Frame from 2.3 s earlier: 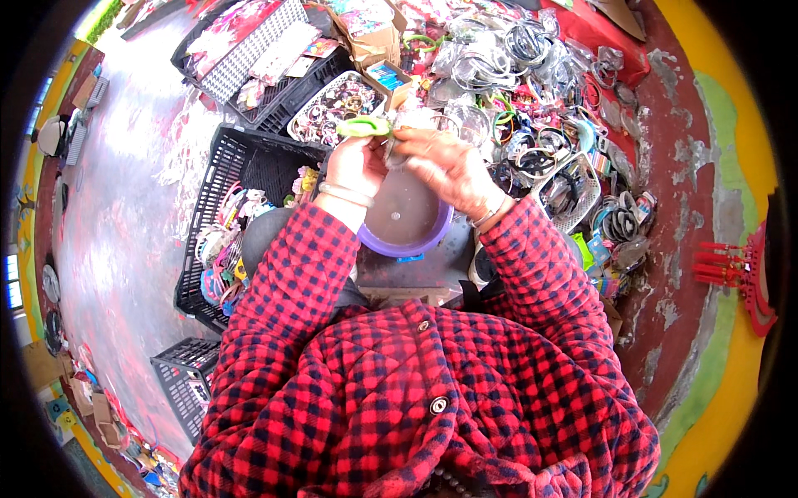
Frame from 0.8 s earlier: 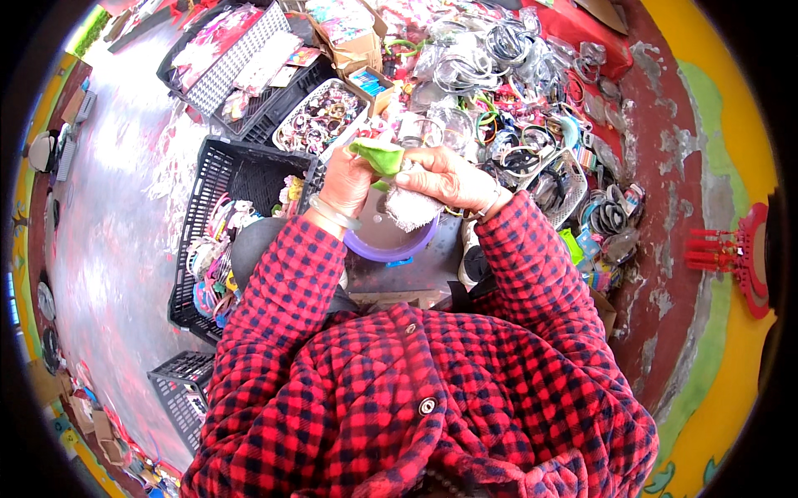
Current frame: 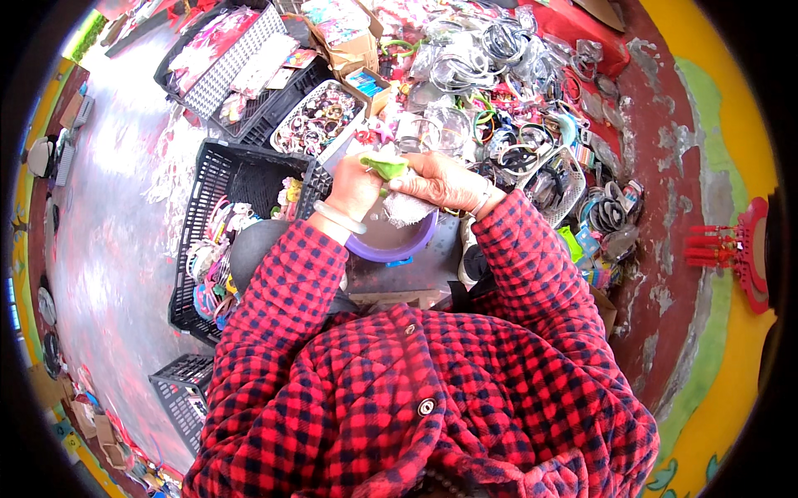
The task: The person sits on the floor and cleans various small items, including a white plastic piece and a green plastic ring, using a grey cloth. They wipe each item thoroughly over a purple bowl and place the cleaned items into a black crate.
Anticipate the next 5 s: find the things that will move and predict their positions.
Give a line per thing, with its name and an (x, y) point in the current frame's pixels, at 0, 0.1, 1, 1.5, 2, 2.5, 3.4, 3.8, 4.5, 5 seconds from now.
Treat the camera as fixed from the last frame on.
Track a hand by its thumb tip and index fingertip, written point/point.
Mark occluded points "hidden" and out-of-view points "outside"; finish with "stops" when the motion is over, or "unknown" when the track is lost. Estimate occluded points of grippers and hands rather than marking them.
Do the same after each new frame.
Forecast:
green headband with ears: (385, 168) (378, 157) (381, 158) (376, 155) (348, 138) (332, 175) (388, 152) (394, 164) (394, 163) (395, 151)
grey cloth: (407, 205) (405, 203) (413, 201) (407, 204) (421, 190) (416, 209) (500, 113) (416, 138) (414, 148) (420, 137)
left hand: (392, 160)/(398, 160) (384, 151)/(390, 144) (383, 153)/(389, 146) (377, 149)/(385, 143) (329, 125)/(334, 148) (407, 164)/(400, 159) (369, 132)/(385, 132) (384, 149)/(402, 146) (379, 154)/(395, 160) (394, 157)/(410, 152)
right hand: (394, 185)/(388, 178) (393, 179)/(388, 181) (405, 175)/(398, 171) (395, 179)/(391, 181) (419, 170)/(410, 169) (404, 194)/(404, 180) (537, 99)/(514, 85) (427, 138)/(422, 102) (424, 161)/(416, 121) (433, 144)/(424, 119)

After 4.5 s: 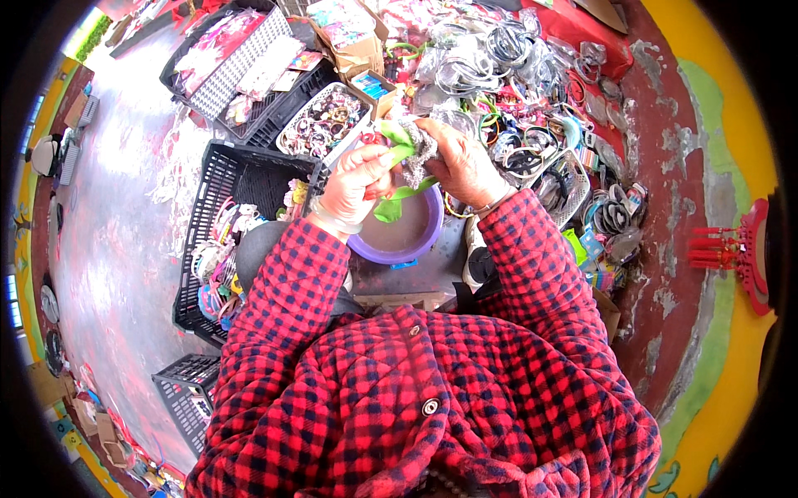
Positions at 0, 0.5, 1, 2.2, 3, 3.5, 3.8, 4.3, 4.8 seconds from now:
green headband with ears: (399, 164) (401, 153) (396, 147) (382, 141) (408, 156) (400, 161) (402, 162) (388, 165) (389, 153)
grey cloth: (419, 149) (425, 139) (457, 123) (448, 126) (439, 119) (436, 172) (427, 183) (438, 185) (450, 143)
left hand: (384, 155)/(400, 162) (399, 158)/(415, 153) (378, 156)/(396, 158) (419, 178)/(413, 175) (380, 141)/(389, 162) (381, 149)/(395, 161) (394, 154)/(399, 170) (372, 148)/(383, 148) (360, 130)/(372, 150)
right hand: (430, 162)/(421, 123) (438, 146)/(429, 121) (463, 122)/(468, 111) (439, 127)/(444, 114) (448, 112)/(442, 101) (435, 175)/(421, 171) (419, 184)/(405, 174) (439, 187)/(430, 184) (462, 121)/(454, 114)

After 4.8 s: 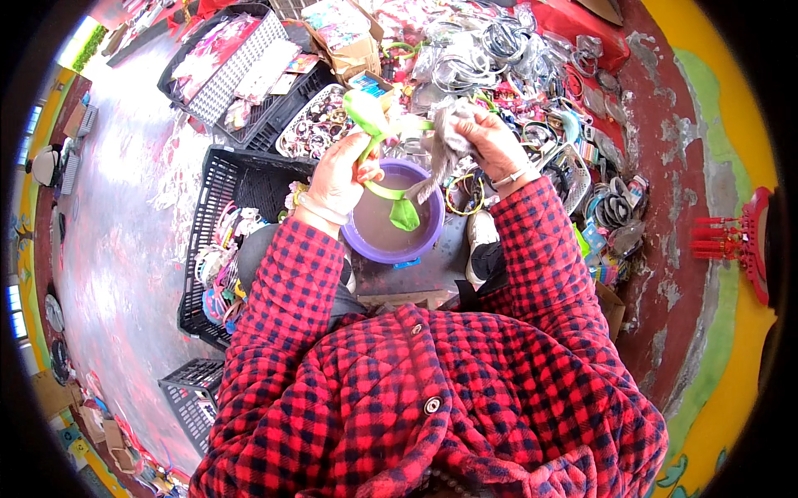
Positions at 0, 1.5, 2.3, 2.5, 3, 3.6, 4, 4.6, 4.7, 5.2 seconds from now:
green headband with ears: (387, 152) (373, 142) (363, 150) (366, 150) (363, 147) (366, 153) (371, 149) (370, 155) (376, 146) (370, 149)
grey cloth: (448, 139) (404, 168) (396, 184) (394, 187) (397, 172) (396, 190) (397, 174) (392, 194) (396, 177) (395, 181)
left hand: (357, 130)/(370, 149) (368, 139)/(386, 132) (348, 132)/(360, 128) (354, 136)/(362, 129) (365, 142)/(372, 135) (354, 138)/(361, 133) (370, 147)/(381, 141) (360, 137)/(368, 131) (375, 142)/(388, 139) (367, 140)/(377, 140)
right hand: (458, 118)/(450, 111) (394, 172)/(384, 156) (399, 195)/(382, 174) (389, 190)/(381, 170) (386, 173)/(384, 167) (394, 194)/(383, 179) (388, 167)/(385, 166) (388, 194)/(380, 187) (390, 168)/(386, 177) (387, 176)/(378, 171)

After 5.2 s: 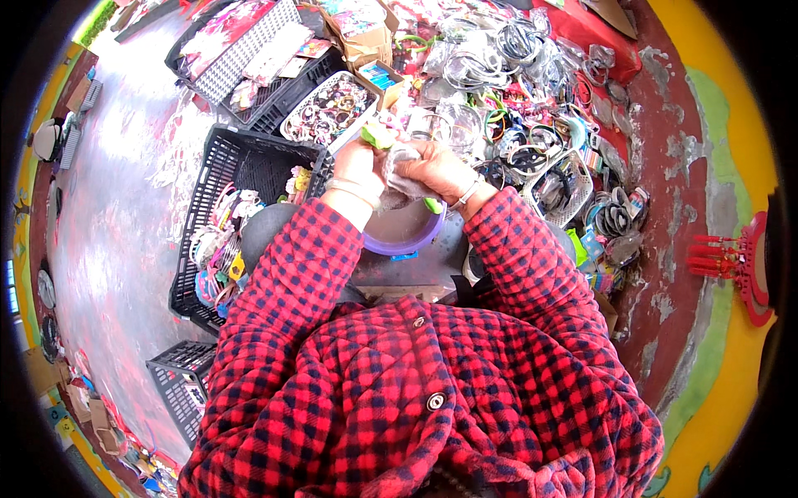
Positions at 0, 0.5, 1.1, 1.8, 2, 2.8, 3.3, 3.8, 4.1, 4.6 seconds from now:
green headband with ears: (379, 138) (402, 126) (381, 139) (384, 135) (387, 137) (381, 131) (383, 137) (382, 137) (394, 142) (395, 142)
grey cloth: (403, 172) (418, 158) (476, 120) (416, 182) (417, 173) (411, 160) (411, 164) (412, 165) (418, 152) (440, 135)
left hand: (377, 129)/(387, 129) (395, 121)/(412, 121) (352, 115)/(373, 114) (377, 122)/(391, 125) (380, 125)/(394, 123) (382, 130)/(393, 126) (377, 129)/(390, 126) (377, 125)/(389, 123) (382, 127)/(395, 124) (370, 119)/(387, 118)
right hand: (395, 167)/(385, 160) (412, 151)/(403, 142) (504, 101)/(492, 95) (408, 174)/(397, 155) (410, 175)/(400, 150) (405, 153)/(404, 141) (405, 162)/(401, 141) (406, 162)/(406, 134) (413, 146)/(406, 135) (453, 118)/(440, 118)

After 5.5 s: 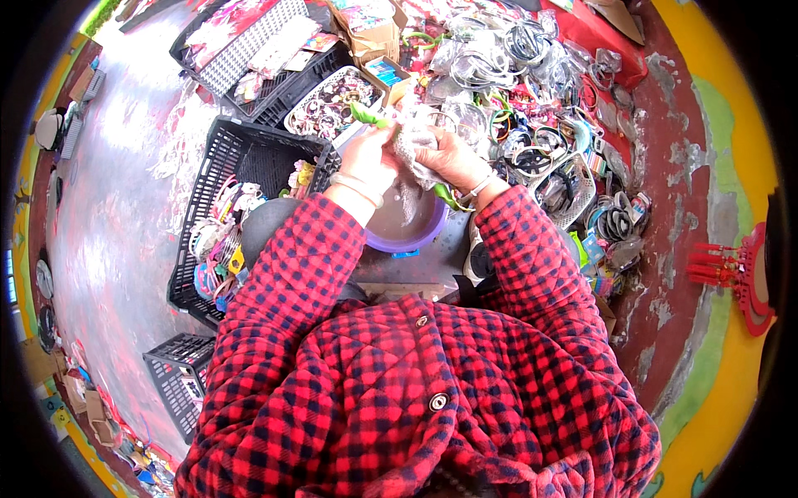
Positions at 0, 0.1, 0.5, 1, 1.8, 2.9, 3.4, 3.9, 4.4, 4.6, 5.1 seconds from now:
green headband with ears: (387, 128) (399, 137) (413, 135) (385, 130) (370, 142) (359, 128) (381, 124) (362, 123) (361, 111) (361, 114) (392, 124)
grey cloth: (413, 154) (425, 146) (419, 171) (461, 129) (431, 140) (501, 125) (426, 152) (425, 148) (418, 172) (429, 172) (425, 132)
left hand: (388, 120)/(401, 114) (380, 115)/(395, 111) (405, 122)/(417, 118) (395, 116)/(401, 119) (409, 131)/(416, 125) (371, 105)/(384, 106) (416, 133)/(427, 128) (404, 130)/(411, 121) (385, 113)/(392, 115) (362, 103)/(372, 105) (381, 107)/(397, 104)
right hand: (412, 147)/(406, 128) (423, 142)/(412, 131) (436, 130)/(425, 122) (474, 114)/(462, 110) (429, 136)/(427, 121) (512, 99)/(501, 95) (421, 158)/(425, 121) (422, 157)/(435, 147) (413, 162)/(409, 162) (425, 163)/(414, 161) (429, 137)/(423, 125)

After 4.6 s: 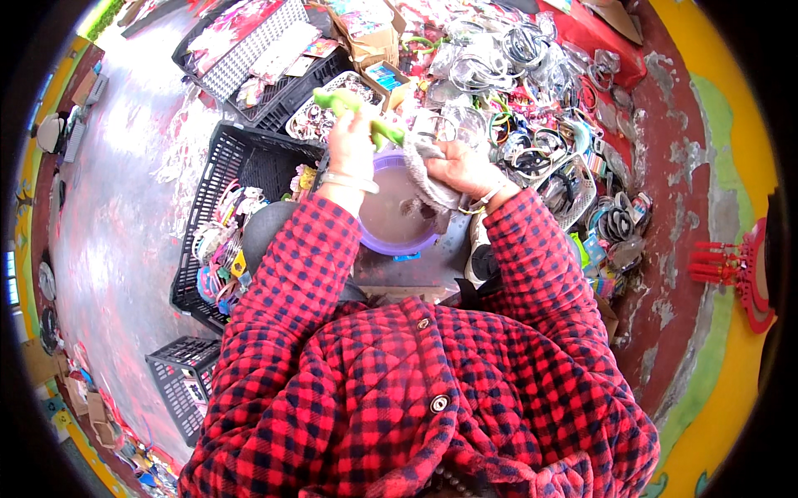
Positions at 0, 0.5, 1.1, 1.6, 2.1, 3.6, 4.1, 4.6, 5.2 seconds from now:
green headband with ears: (360, 118) (391, 127) (391, 150) (394, 150) (396, 147) (410, 139) (422, 163) (416, 150) (378, 105)
grey cloth: (428, 174) (423, 135) (418, 161) (413, 174) (421, 181) (489, 122) (456, 179) (470, 181) (481, 119)
left hand: (361, 107)/(370, 109) (379, 111)/(396, 108) (382, 120)/(403, 120) (381, 114)/(399, 120) (374, 112)/(388, 124) (369, 110)/(385, 131) (414, 156)/(413, 175) (385, 146)/(406, 146) (405, 127)/(402, 119)
right hand: (423, 165)/(413, 164) (427, 140)/(421, 128) (415, 159)/(405, 154) (417, 174)/(409, 166) (430, 193)/(429, 174) (518, 117)/(500, 110) (453, 169)/(438, 158) (473, 159)/(463, 158) (513, 107)/(485, 101)

